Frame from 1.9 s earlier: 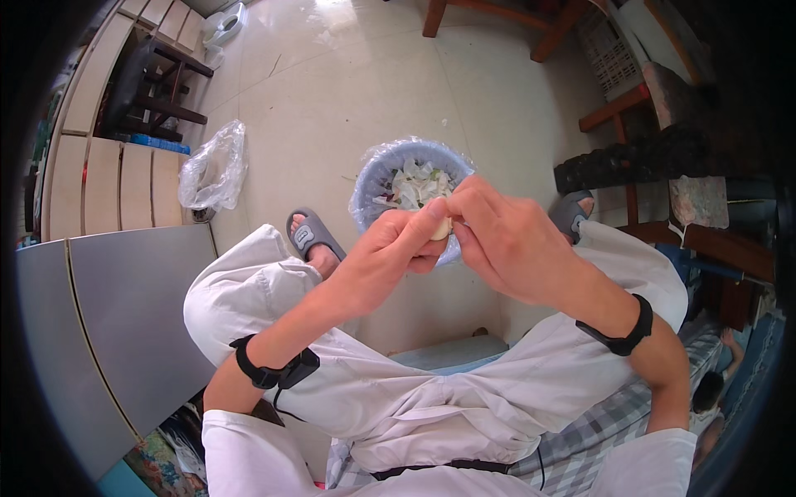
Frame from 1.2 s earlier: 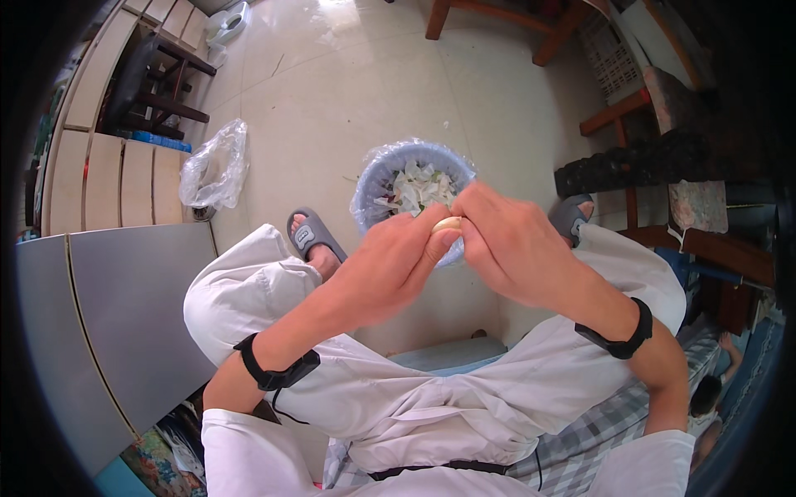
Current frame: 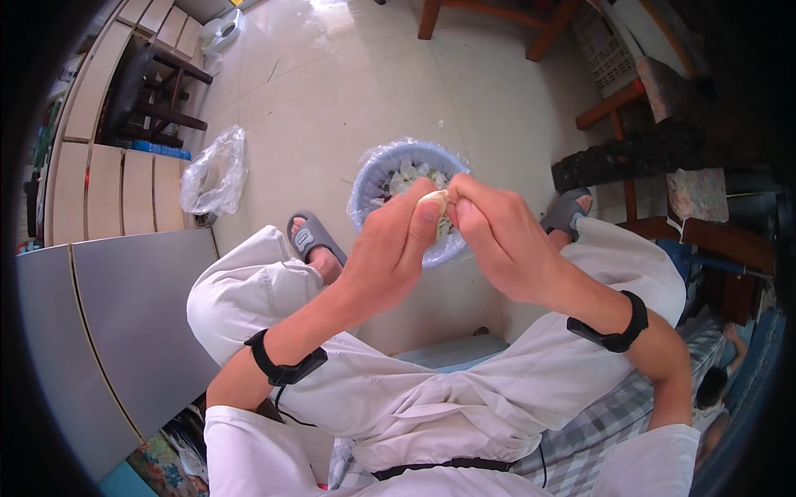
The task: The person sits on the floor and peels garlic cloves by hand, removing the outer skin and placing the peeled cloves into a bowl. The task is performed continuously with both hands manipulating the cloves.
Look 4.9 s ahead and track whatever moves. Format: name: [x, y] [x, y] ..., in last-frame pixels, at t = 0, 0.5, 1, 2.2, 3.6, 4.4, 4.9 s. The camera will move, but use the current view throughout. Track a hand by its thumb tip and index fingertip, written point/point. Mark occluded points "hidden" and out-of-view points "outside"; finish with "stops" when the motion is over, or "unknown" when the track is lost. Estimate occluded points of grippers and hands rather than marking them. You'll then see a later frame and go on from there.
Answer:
garlic clove: [434, 200] [438, 209] [426, 194] [450, 218] [439, 213] [429, 196] [429, 186]
left hand: [430, 200]/[431, 226] [440, 211]/[441, 223] [411, 183]/[418, 232] [442, 209]/[425, 251] [445, 214]/[445, 224] [420, 194]/[434, 221] [434, 204]/[431, 196]
right hand: [463, 203]/[462, 219] [462, 197]/[473, 215] [455, 189]/[458, 176] [456, 197]/[469, 214] [451, 195]/[437, 228] [451, 190]/[439, 182] [450, 188]/[442, 182]

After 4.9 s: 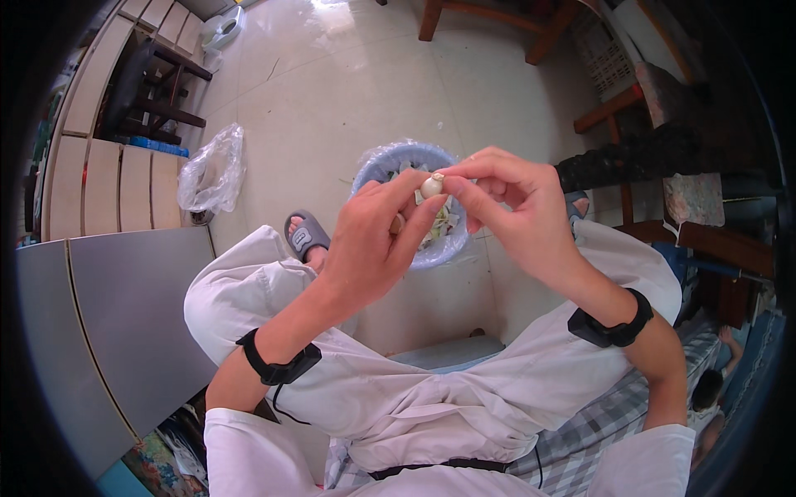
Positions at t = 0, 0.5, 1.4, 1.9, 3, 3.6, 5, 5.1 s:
garlic clove: [432, 186] [436, 195] [418, 190] [432, 205] [433, 201] stops
garlic clove: [397, 225] [399, 229] [399, 228] hidden [408, 239] hidden hidden hidden
left hand: [436, 204]/[433, 196] [441, 211]/[439, 199] [403, 177]/[413, 222] [418, 184]/[400, 238] [436, 214]/[443, 215] [442, 215]/[448, 217] [441, 222]/[437, 224] [442, 223]/[437, 224]

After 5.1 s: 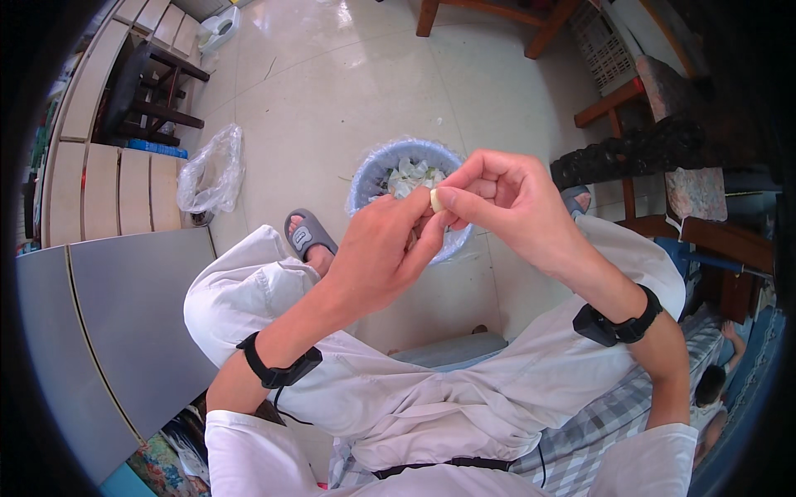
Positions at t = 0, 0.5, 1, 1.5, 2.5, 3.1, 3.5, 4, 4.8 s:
left hand: [440, 221]/[436, 222] [439, 221]/[436, 222] [440, 221]/[443, 220] [438, 211]/[446, 211] [407, 189]/[404, 249] [407, 192]/[411, 247] [405, 192]/[408, 251] [405, 194]/[411, 248] [421, 199]/[435, 232]
right hand: [450, 193]/[445, 196] [453, 189]/[447, 197] [451, 190]/[448, 198] [452, 184]/[444, 194] [444, 205]/[443, 193] [442, 208]/[444, 194] [444, 211]/[442, 192] [444, 211]/[439, 191] [446, 203]/[438, 178]

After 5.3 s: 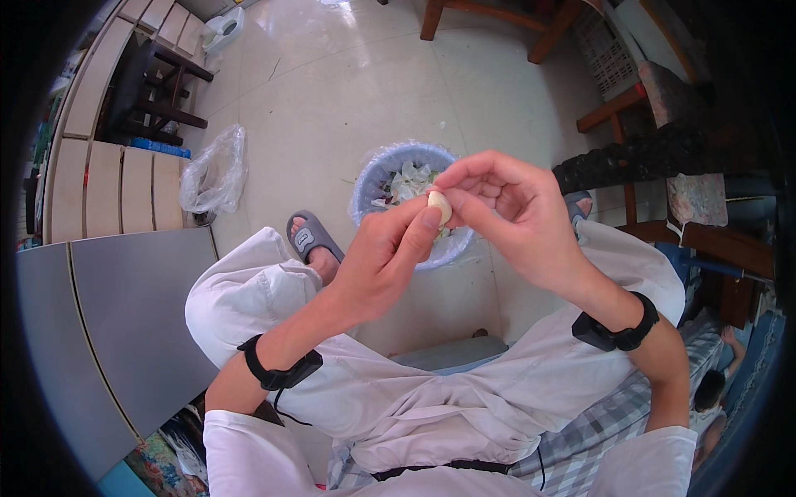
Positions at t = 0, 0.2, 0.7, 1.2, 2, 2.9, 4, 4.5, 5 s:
garlic clove: [439, 206] [438, 205] [435, 196] [433, 199] [436, 201] [439, 204] [439, 205] [427, 212] [424, 223]
left hand: [431, 209]/[455, 225] [433, 210]/[456, 222] [432, 205]/[447, 222] [426, 202]/[453, 226] [440, 211]/[451, 218] [439, 216]/[448, 221] [439, 215]/[447, 226] [410, 206]/[425, 243] [403, 214]/[438, 231]
right hand: [454, 197]/[440, 186] [454, 198]/[441, 187] [454, 198]/[436, 188] [454, 199]/[434, 187] [453, 197]/[437, 194] [457, 196]/[444, 196] [458, 195]/[447, 199] [446, 215]/[436, 199] [445, 239]/[431, 210]

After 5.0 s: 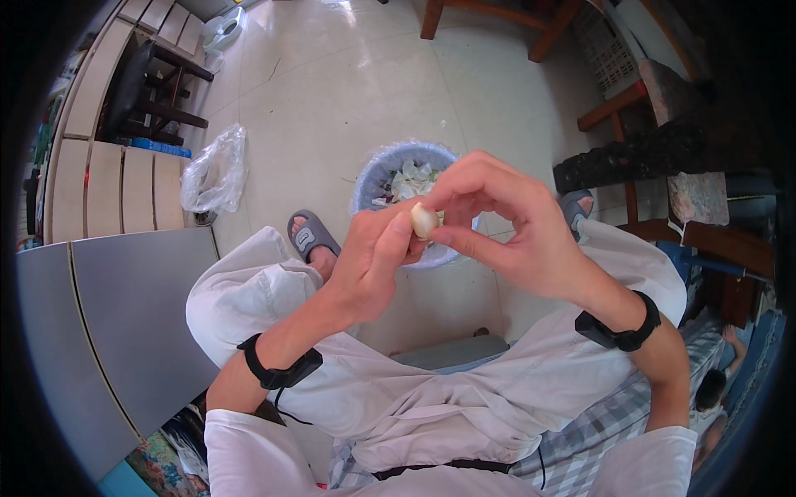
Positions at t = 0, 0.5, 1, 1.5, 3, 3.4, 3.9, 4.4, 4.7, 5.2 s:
garlic clove: [424, 221] [429, 216] [430, 212] [433, 196] [434, 200] [437, 204] [433, 199] [427, 200] [432, 211] [440, 221]
left hand: [403, 212]/[439, 229] [409, 209]/[428, 241] [409, 206]/[423, 243] [426, 206]/[438, 217] [421, 195]/[438, 240] [424, 201]/[458, 226] [421, 197]/[445, 227] [418, 191]/[424, 241] [421, 196]/[424, 246] [432, 202]/[415, 256]
right hand: [446, 238]/[431, 209] [447, 234]/[441, 209] [449, 231]/[448, 213] [454, 212]/[444, 186] [456, 197]/[436, 192] [455, 199]/[438, 194] [454, 197]/[433, 186] [450, 210]/[425, 188] [452, 205]/[429, 192] [464, 220]/[455, 210]

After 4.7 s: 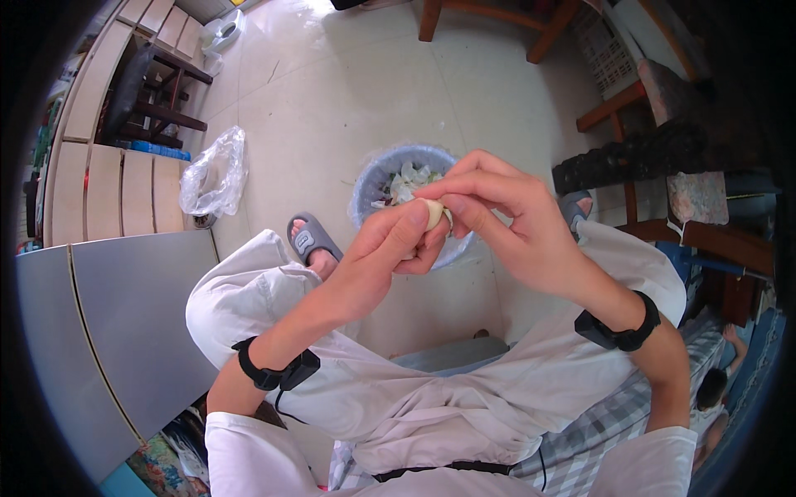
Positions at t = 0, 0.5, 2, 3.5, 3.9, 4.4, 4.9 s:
garlic clove: [432, 214] [440, 224] [430, 226] stops
left hand: [421, 199]/[424, 249] [432, 204]/[415, 259] [418, 198]/[402, 255] [425, 202]/[450, 260] [429, 205]/[449, 265] [426, 205]/[447, 268] [422, 202]/[440, 268]
right hand: [452, 207]/[429, 195] [464, 223]/[455, 213] [454, 212]/[439, 192] [450, 221]/[431, 210] [452, 225]/[435, 226] [453, 224]/[432, 225] [452, 225]/[425, 219]

